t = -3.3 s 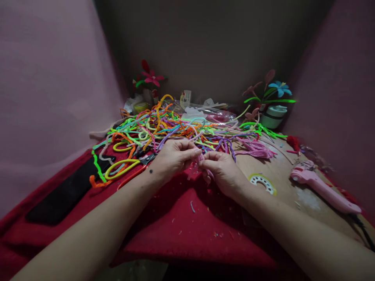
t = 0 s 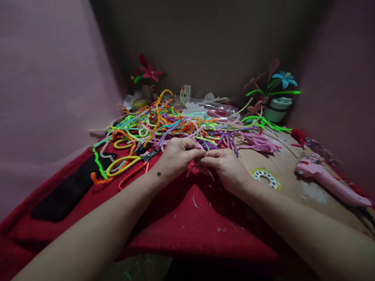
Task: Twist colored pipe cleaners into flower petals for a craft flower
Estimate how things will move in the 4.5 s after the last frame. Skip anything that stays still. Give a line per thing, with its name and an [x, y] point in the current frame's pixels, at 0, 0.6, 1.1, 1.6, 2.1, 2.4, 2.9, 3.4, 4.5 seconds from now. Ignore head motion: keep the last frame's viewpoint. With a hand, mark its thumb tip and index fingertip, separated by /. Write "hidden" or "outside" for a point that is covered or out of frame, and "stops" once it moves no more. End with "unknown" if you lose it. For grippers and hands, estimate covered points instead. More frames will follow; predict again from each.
pink pipe cleaner petal: [202, 162] [205, 151] [204, 151] [204, 149] [210, 145] [212, 144] [205, 148] [211, 143] [217, 142]
left hand: [206, 152]/[203, 158] [204, 153]/[201, 155] [199, 155]/[198, 159] [204, 150]/[200, 155] [205, 152]/[202, 160] [205, 154]/[202, 158] [204, 152]/[206, 161] [204, 153]/[199, 162] [209, 156]/[207, 165]
right hand: [200, 162]/[200, 168] [203, 151]/[203, 154] [202, 154]/[201, 159] [204, 149]/[201, 152] [207, 149]/[205, 153] [206, 150]/[208, 155] [206, 149]/[206, 151] [206, 149]/[205, 152] [207, 144]/[212, 149]

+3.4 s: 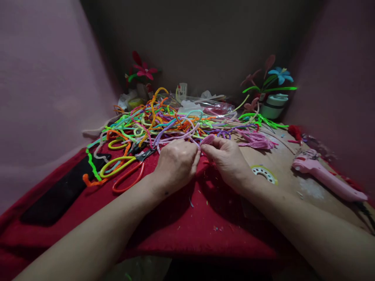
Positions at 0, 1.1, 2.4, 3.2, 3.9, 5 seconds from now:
pink pipe cleaner petal: [206, 142] [212, 140] [260, 133] hidden hidden hidden
left hand: [199, 153]/[195, 161] [205, 155]/[202, 164] [252, 131]/[244, 136] [151, 94]/[153, 93] [174, 119]/[172, 119] [158, 117]/[159, 117]
right hand: [201, 147]/[200, 151] [202, 142]/[207, 147] [182, 176]/[183, 177] [184, 181]/[193, 187] stops

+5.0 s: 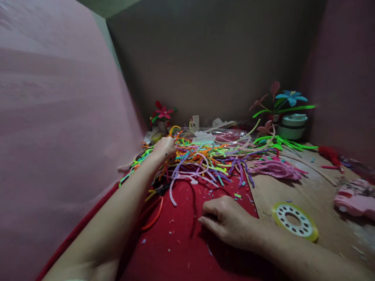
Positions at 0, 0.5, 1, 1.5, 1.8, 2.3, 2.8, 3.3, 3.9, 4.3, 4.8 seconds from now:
purple pipe cleaner: hidden hidden hidden hidden hidden hidden hidden hidden [183, 151] [141, 112] [260, 151]
left hand: [176, 149]/[177, 149] [179, 148]/[176, 149] [166, 137]/[162, 137] [171, 137]/[169, 138] [170, 138]/[168, 138] [170, 146]/[169, 144] [164, 139]/[164, 137] unknown
right hand: [202, 221]/[212, 227] [202, 221]/[211, 227] [202, 220]/[210, 226] [202, 221]/[209, 226] [202, 220]/[206, 224] [202, 221]/[206, 224] [201, 221]/[207, 225] [202, 219]/[209, 226] [189, 154]/[188, 139] [189, 153]/[190, 157] [193, 205]/[191, 205]

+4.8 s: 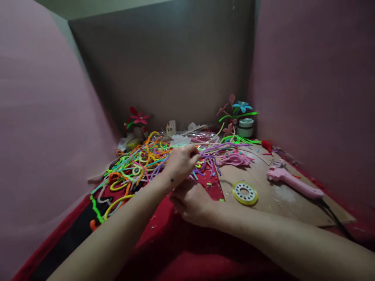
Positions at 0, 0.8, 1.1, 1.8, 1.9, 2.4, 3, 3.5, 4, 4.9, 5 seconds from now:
purple pipe cleaner: [218, 146] [224, 133] [179, 128] [171, 165] [171, 165] hidden hidden hidden hidden hidden hidden
left hand: [199, 155]/[199, 158] [207, 143]/[205, 145] [159, 142]/[157, 143] [163, 162]/[162, 150] [169, 168]/[168, 156] [166, 179]/[171, 175] [155, 159]/[162, 155] [153, 142]/[152, 140] [152, 137]/[149, 138] [137, 120]/[134, 123] [129, 116]/[127, 119]
right hand: [172, 198]/[170, 199] [174, 215]/[176, 216] [172, 218]/[176, 220] [172, 221]/[175, 228] [171, 222]/[175, 230] [172, 225]/[174, 235] [172, 226]/[173, 233] [166, 226]/[175, 229] [166, 227]/[175, 230] [171, 226]/[175, 232] [171, 227]/[175, 232]

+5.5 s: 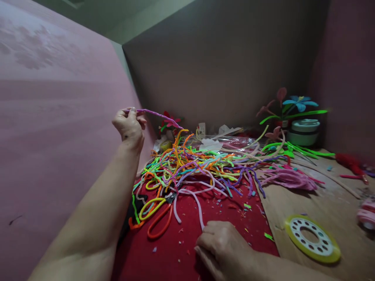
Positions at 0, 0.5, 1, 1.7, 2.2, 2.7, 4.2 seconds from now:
purple pipe cleaner: [156, 114] [200, 108] [214, 103] [222, 110] hidden hidden hidden
left hand: [136, 109]/[136, 110] [189, 104]/[188, 107] [201, 99]/[200, 99] [212, 104]/[211, 104] [286, 205]/[288, 208] [286, 217]/[281, 215] [171, 149]/[164, 141]
right hand: [201, 251]/[206, 258] [199, 251]/[206, 255] [197, 253]/[204, 253] [199, 256]/[202, 254] [204, 260]/[203, 257] [191, 267]/[184, 252] [199, 265]/[205, 265]

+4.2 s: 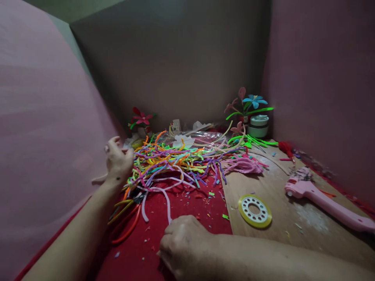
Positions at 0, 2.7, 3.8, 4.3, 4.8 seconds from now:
long pink pipe cleaner: hidden hidden [120, 130] [141, 123] hidden
left hand: [136, 149]/[127, 141] [210, 157]/[212, 161] [96, 130]/[98, 127] [120, 124]/[120, 122] [156, 127]/[155, 124]
right hand: [161, 261]/[168, 259] [276, 167]/[269, 162] [201, 171]/[200, 175] [174, 233]/[171, 234] [165, 232]/[170, 231]

